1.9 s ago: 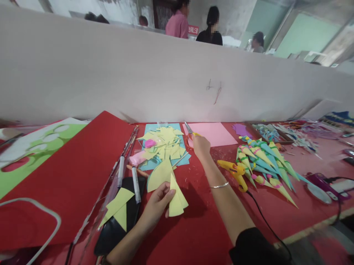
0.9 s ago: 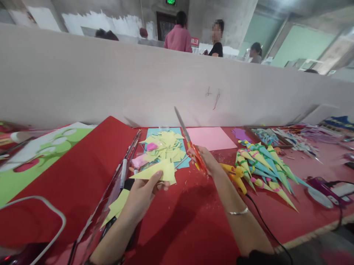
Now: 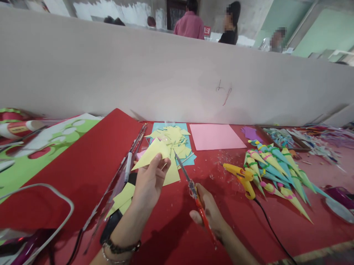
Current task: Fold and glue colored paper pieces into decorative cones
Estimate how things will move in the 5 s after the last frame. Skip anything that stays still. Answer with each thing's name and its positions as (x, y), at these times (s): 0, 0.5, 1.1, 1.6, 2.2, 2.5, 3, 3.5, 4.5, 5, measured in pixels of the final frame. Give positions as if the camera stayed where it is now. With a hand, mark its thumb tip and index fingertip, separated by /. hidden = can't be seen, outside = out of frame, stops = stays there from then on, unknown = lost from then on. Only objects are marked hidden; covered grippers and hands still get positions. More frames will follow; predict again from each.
scissors with red and yellow handles: (193, 190) (189, 191) (191, 191) (191, 190) (192, 191) (194, 191) (193, 191) (188, 197) (199, 189) (201, 182)
folded yellow paper wedge: (153, 154) (152, 157) (159, 157) (159, 158) (163, 162) (164, 162) (164, 162) (107, 171) (153, 138) (145, 148)
left hand: (163, 152)/(160, 158) (162, 157)/(163, 158) (171, 158)/(170, 158) (171, 157)/(170, 157) (174, 163)/(173, 158) (176, 162)/(176, 159) (175, 162)/(175, 161) (130, 171)/(130, 173) (157, 144)/(156, 144) (151, 150)/(148, 155)
right hand: (188, 211)/(191, 198) (184, 212)/(189, 197) (186, 213)/(191, 202) (189, 213)/(194, 208) (190, 212)/(196, 206) (191, 210)/(198, 207) (189, 206)/(198, 208) (185, 217)/(196, 215) (193, 202)/(201, 206) (197, 186)/(204, 198)

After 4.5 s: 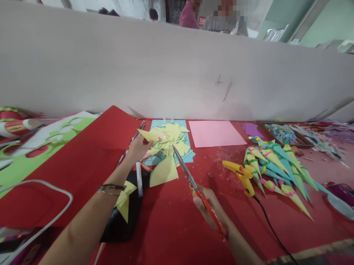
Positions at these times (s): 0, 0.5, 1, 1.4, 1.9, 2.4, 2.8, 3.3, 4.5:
scissors with red and yellow handles: (195, 188) (197, 180) (189, 141) (193, 138) (197, 133) (201, 136) stops
folded yellow paper wedge: (149, 136) (141, 146) (152, 186) (148, 200) (156, 198) (163, 193) (178, 206) (177, 191) (159, 203)
left hand: (154, 142)/(153, 142) (147, 149)/(145, 153) (159, 189)/(164, 184) (154, 204)/(162, 200) (162, 198)/(168, 199) (170, 181)/(177, 181) (184, 188)/(184, 192) (180, 208)/(184, 186) (171, 206)/(168, 206)
right hand: (189, 201)/(198, 204) (194, 185)/(201, 196) (190, 149)/(192, 145) unknown

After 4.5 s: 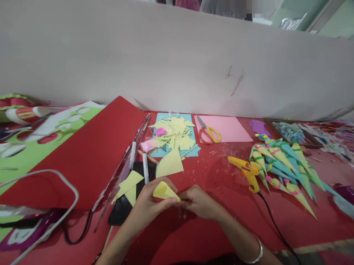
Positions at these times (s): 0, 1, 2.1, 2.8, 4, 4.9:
folded yellow paper wedge: (165, 192) hidden (149, 176) (143, 196) stops
fan-shaped yellow paper piece: (170, 163) (168, 165) (169, 168) (191, 184) (193, 183) (190, 181)
right hand: (172, 205)/(179, 218) (172, 169)/(179, 154) (177, 159)/(177, 158) (200, 185)/(199, 177) (207, 190)/(206, 193) (199, 192)/(199, 196)

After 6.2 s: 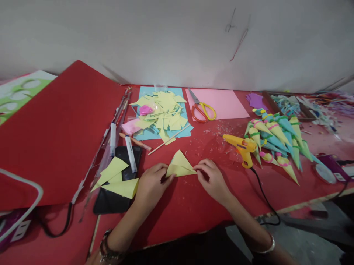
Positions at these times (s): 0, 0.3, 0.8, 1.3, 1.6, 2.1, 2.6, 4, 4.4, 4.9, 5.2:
fan-shaped yellow paper piece: (180, 166) (180, 166) (178, 166) (179, 166) (178, 166) (178, 167) (179, 166) (184, 182) (188, 180) (186, 177) (185, 177)
left hand: (173, 173)/(170, 176) (174, 173)/(170, 175) (179, 175)/(171, 171) (172, 173)/(165, 180) (167, 174)/(164, 179) (164, 176)/(165, 167) (163, 177)/(165, 166) (171, 181)/(182, 179) (180, 196)/(180, 188) (176, 186)/(171, 193) (176, 185)/(169, 193)
right hand: (199, 171)/(193, 171) (191, 172)/(193, 174) (191, 170)/(193, 174) (191, 169)/(193, 175) (191, 169)/(193, 175) (178, 174)/(189, 171) (192, 170)/(197, 171) (197, 186)/(188, 185) (192, 186)/(188, 185) (189, 178)/(197, 183) (189, 176)/(196, 182)

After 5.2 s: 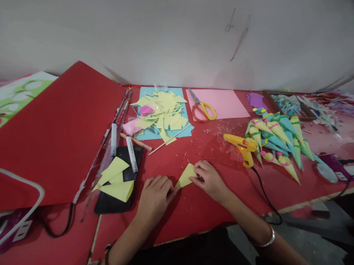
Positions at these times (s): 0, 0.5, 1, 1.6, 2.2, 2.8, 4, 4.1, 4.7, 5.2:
fan-shaped yellow paper piece: (186, 177) (187, 176) (188, 175) (187, 176) (188, 176) (181, 186) (189, 177) (189, 177) (181, 173) (180, 172)
yellow hot glue gun: (243, 144) (243, 144) (243, 144) (243, 144) (243, 144) (243, 144) (243, 143) (243, 143) (216, 164) (202, 173)
left hand: (176, 185)/(170, 193) (174, 187)/(179, 179) (169, 188)/(183, 179) (172, 188)/(182, 176) (171, 187)/(183, 175) (172, 184)/(183, 172) (186, 175)/(190, 162) (185, 174)/(190, 162) (175, 161)/(179, 151) (175, 161)/(181, 155)
right hand: (190, 176)/(197, 182) (190, 175)/(195, 180) (186, 194)/(178, 187) (195, 200)/(186, 183) (200, 181)/(196, 165) (192, 183)/(186, 180) (242, 154)/(246, 148) (243, 152)/(244, 148) (214, 176)/(222, 167) (210, 180)/(210, 173)

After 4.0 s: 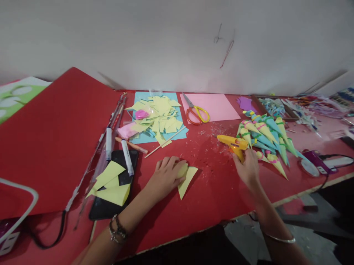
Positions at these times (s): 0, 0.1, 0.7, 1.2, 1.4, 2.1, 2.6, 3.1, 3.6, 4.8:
fan-shaped yellow paper piece: (186, 179) (186, 179) (177, 174) (177, 174) (177, 174) (177, 174) (177, 175) (175, 175) (175, 174) (174, 170)
yellow hot glue gun: (235, 144) (235, 143) (210, 164) (198, 173) (197, 174) (196, 176) (198, 172) (198, 167) (201, 159) (217, 135)
left hand: (183, 177)/(186, 163) (182, 175)/(186, 164) (171, 163)/(175, 153) (171, 163)/(177, 157) (171, 163)/(177, 157) (171, 163)/(177, 159) (172, 163)/(177, 160) (171, 163)/(176, 160) (170, 163)/(176, 160) (165, 159)/(167, 155)
right hand: (235, 154)/(239, 148) (236, 152)/(237, 148) (209, 176)/(217, 167) (206, 180)/(206, 173) (207, 180)/(206, 175) (208, 181)/(206, 176) (209, 178)/(206, 172) (210, 172)/(207, 166) (212, 165)/(209, 161) (219, 140)/(220, 137)

